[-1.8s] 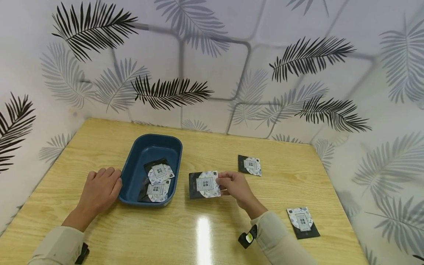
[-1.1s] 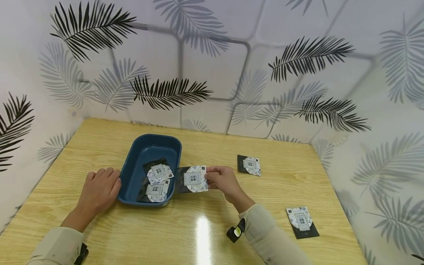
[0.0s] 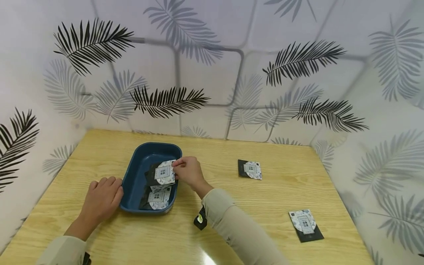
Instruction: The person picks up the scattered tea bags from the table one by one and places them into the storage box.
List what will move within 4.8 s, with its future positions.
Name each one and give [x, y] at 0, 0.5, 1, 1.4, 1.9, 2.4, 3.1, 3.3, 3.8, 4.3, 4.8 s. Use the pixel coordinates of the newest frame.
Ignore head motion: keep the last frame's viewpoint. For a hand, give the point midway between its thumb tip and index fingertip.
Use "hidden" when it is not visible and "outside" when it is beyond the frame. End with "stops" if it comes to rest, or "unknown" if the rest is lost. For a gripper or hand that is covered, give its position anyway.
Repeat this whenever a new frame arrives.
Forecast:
right hand: [177, 165] [173, 168] [188, 162] [225, 161] [255, 164] [253, 166] [253, 169] [256, 169] [258, 171] [258, 169] [258, 166]

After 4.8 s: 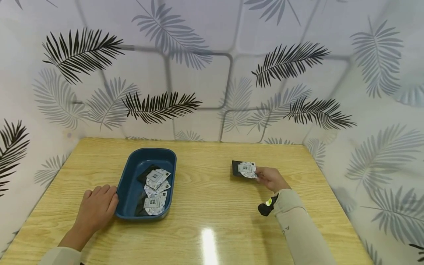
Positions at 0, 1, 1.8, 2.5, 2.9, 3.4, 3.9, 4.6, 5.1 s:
black and white tea bag: [244, 169] hidden [244, 164] [230, 159] [226, 160] [223, 161] [216, 163] [207, 163] [198, 165]

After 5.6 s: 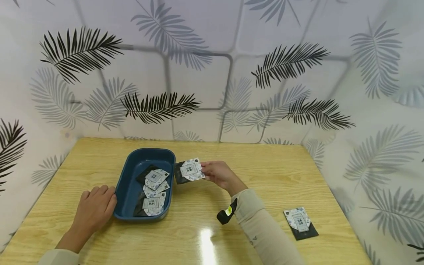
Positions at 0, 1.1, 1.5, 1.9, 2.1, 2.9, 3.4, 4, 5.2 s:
black and white tea bag: [189, 171] [166, 177] [161, 180] [156, 182] [154, 183] [145, 198] stops
right hand: [202, 165] [182, 170] [177, 173] [172, 174] [170, 174] [167, 176] [171, 175] [191, 171] [245, 179]

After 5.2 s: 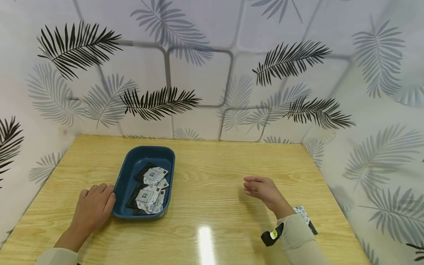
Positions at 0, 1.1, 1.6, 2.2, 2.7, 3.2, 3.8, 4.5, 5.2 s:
black and white tea bag: [303, 220] [303, 220] [303, 220] [303, 220] [299, 221] [299, 222] [300, 220] [293, 215] [289, 212]
right hand: [245, 177] [301, 194] [302, 197] [299, 203] [294, 207] [293, 207] [296, 204] [296, 201] [293, 199]

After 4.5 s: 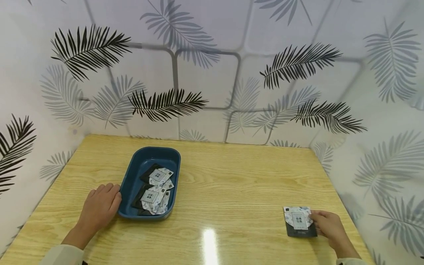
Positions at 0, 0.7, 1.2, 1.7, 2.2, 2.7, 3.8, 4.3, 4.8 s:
black and white tea bag: [300, 222] [296, 218] [292, 213] [284, 208] [268, 197] [262, 191] [256, 182] [253, 180] [249, 178]
right hand: [303, 207] [300, 205] [296, 202] [289, 198] [275, 188] [269, 183] [263, 174] [260, 172] [256, 170]

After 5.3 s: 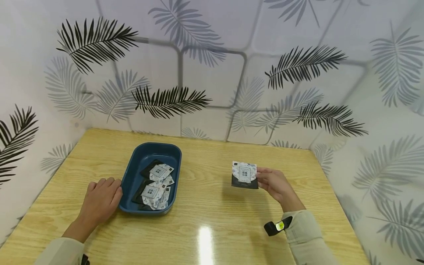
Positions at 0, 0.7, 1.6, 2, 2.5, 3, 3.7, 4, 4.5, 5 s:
black and white tea bag: [244, 175] [239, 173] [226, 173] [217, 173] [208, 171] [193, 173] [175, 174] [168, 175] [156, 178] [154, 177]
right hand: [252, 168] [246, 166] [235, 165] [227, 165] [220, 164] [207, 165] [190, 166] [184, 168] [173, 171] [170, 170]

